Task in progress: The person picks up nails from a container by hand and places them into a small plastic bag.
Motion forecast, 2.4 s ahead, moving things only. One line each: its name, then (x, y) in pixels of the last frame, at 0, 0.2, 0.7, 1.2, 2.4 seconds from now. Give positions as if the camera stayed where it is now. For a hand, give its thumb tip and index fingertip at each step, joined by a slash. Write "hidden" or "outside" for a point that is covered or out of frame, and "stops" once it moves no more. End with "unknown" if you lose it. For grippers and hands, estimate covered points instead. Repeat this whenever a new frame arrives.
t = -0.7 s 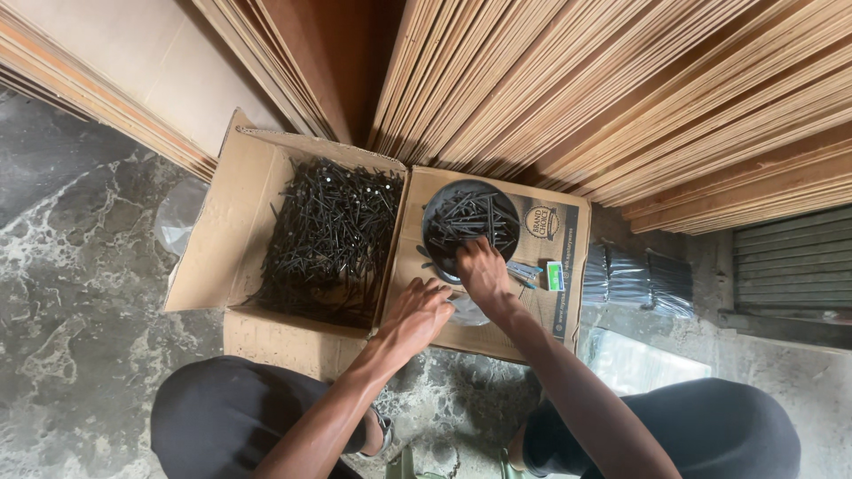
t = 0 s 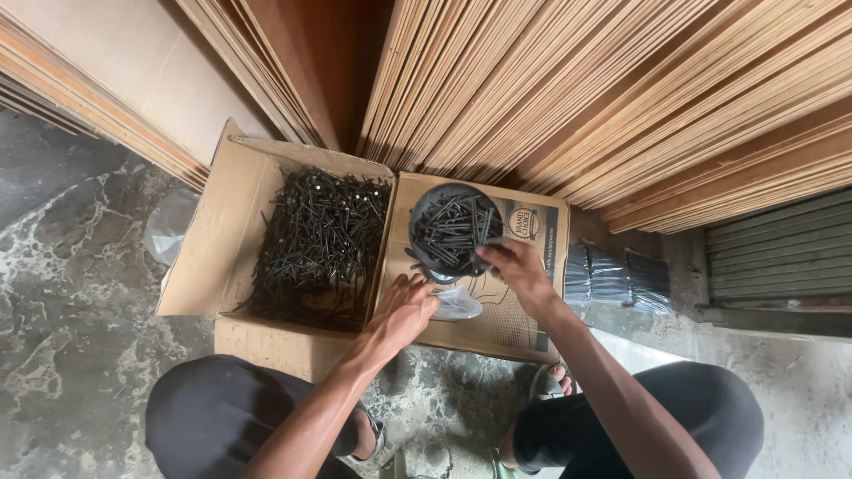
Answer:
small bunch of black nails: (478, 247) (489, 265) (450, 298) (453, 299) (460, 310)
left hand: (424, 311)/(424, 317) (419, 322)/(421, 326) (418, 304)/(422, 311) (422, 295)/(429, 300) (425, 315)/(425, 318)
right hand: (476, 252)/(475, 249) (478, 289)/(481, 279) (475, 303)/(473, 307) (481, 305)/(472, 309) (472, 256)/(471, 255)

